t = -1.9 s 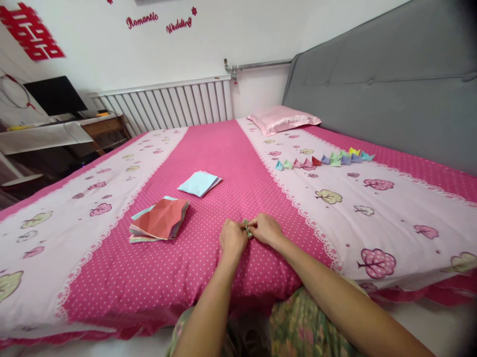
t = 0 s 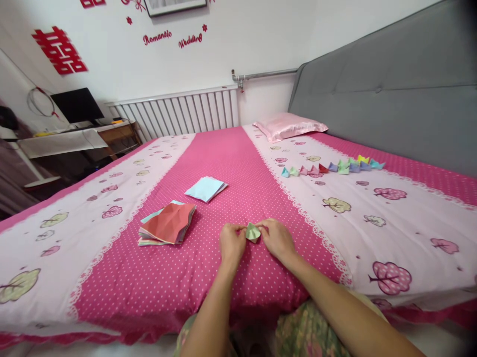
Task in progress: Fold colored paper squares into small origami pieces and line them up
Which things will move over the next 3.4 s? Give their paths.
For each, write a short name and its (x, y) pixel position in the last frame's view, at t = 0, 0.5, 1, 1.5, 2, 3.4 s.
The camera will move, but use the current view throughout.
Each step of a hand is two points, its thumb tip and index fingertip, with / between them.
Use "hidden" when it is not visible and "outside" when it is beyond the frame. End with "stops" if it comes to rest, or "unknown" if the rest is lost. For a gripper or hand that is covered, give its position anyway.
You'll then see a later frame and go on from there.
light green origami piece: (253, 233) (252, 227) (285, 195) (342, 161) (328, 165) (335, 174)
left hand: (243, 229)/(246, 228) (232, 221)/(230, 220) (244, 222)/(236, 217) (251, 229)/(243, 219) unknown
right hand: (262, 226)/(256, 228) (254, 237)/(251, 232) (289, 203)/(285, 203) (343, 167)/(343, 166) (332, 168)/(335, 165) (360, 245)/(369, 231)

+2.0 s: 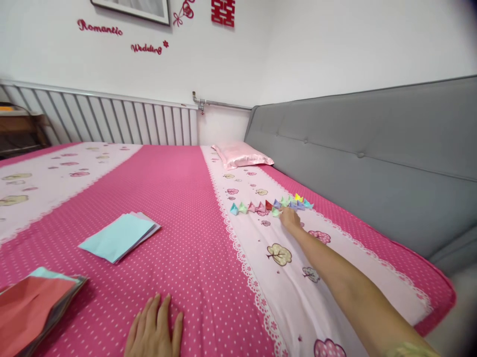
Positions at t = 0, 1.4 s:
light green origami piece: (276, 212) (282, 226)
right hand: (279, 213)/(282, 210) (308, 321)/(313, 294)

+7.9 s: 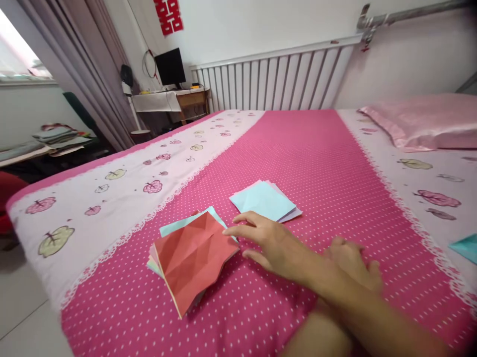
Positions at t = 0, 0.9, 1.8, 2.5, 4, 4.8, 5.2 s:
left hand: (378, 266)/(366, 251) (379, 263)/(366, 251) (378, 261)/(365, 251) (376, 260)/(363, 249) (374, 258)/(361, 249) stops
right hand: (247, 247)/(226, 233) (241, 252)/(227, 239) (227, 260)/(222, 251) (226, 261)/(221, 253) (242, 234)/(227, 226) (232, 233)/(223, 235) (227, 231)/(223, 236)

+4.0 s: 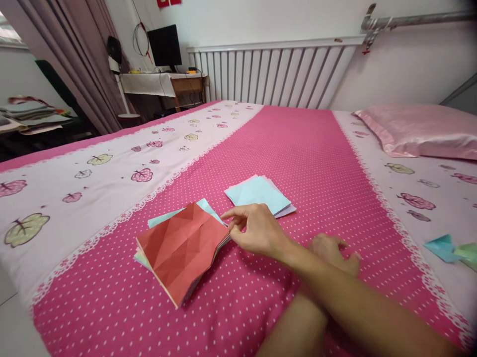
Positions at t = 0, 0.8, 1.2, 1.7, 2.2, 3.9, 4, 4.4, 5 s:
red paper square: (183, 249) (180, 248) (180, 248) (180, 249) (180, 249) (370, 213) (393, 241) (443, 275) (380, 245)
right hand: (237, 228)/(221, 220) (227, 227)/(217, 229) (222, 225)/(217, 230) (216, 233)/(214, 233) (219, 238)/(213, 232) (457, 257)/(447, 244) (474, 294)/(454, 280) outside (376, 251)/(365, 230)

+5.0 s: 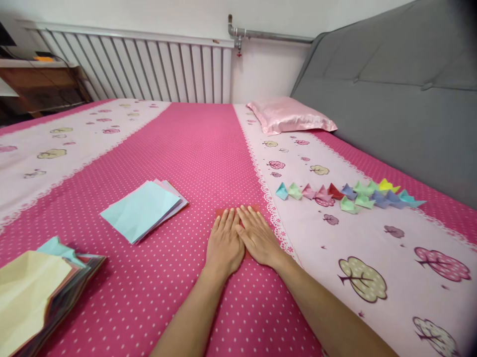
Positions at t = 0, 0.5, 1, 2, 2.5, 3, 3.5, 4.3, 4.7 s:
red paper square: (238, 220) (238, 232) (240, 221) (244, 232) (241, 217) (241, 204) (241, 219) (241, 218) (242, 229)
left hand: (241, 232)/(239, 214) (226, 228)/(217, 212) (241, 237)/(239, 215) (230, 224)/(216, 206) (229, 230)/(232, 212) (220, 219)/(225, 213) (218, 212)/(217, 215) (216, 214)/(209, 207) (252, 235)/(236, 201)
right hand: (237, 226)/(238, 210) (248, 224)/(254, 207) (237, 239)/(233, 213) (262, 218)/(257, 203) (254, 221)/(253, 206) (263, 213)/(256, 210) (266, 206)/(262, 207) (265, 208)/(264, 206) (254, 223)/(250, 220)

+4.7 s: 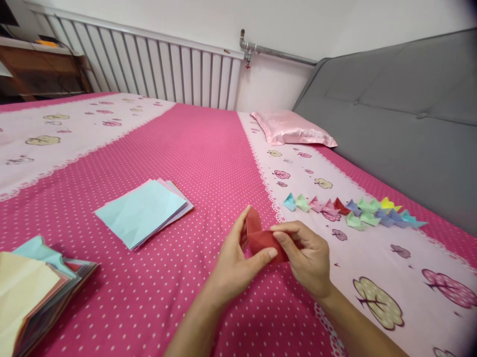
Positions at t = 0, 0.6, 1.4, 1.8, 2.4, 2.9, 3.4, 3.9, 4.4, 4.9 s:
red paper square: (262, 239) (261, 243) (270, 239) (272, 258) (265, 253) (272, 247) (273, 252) (261, 238) (276, 221) (239, 225)
left hand: (276, 247)/(253, 208) (263, 233)/(275, 232) (273, 246)/(276, 251) (268, 244)/(267, 263) (256, 229)/(263, 247) (256, 242)/(263, 224) (262, 238)/(267, 230) (254, 233)/(255, 223) (272, 245)/(274, 227) (236, 220)/(240, 213)
right hand: (276, 233)/(271, 230) (265, 234)/(273, 212) (280, 223)/(279, 230) (268, 231)/(265, 232) (271, 226)/(263, 230) (273, 222)/(270, 229) (271, 223)/(263, 230) (266, 233)/(257, 223) (275, 223)/(275, 225) (268, 228)/(264, 221)

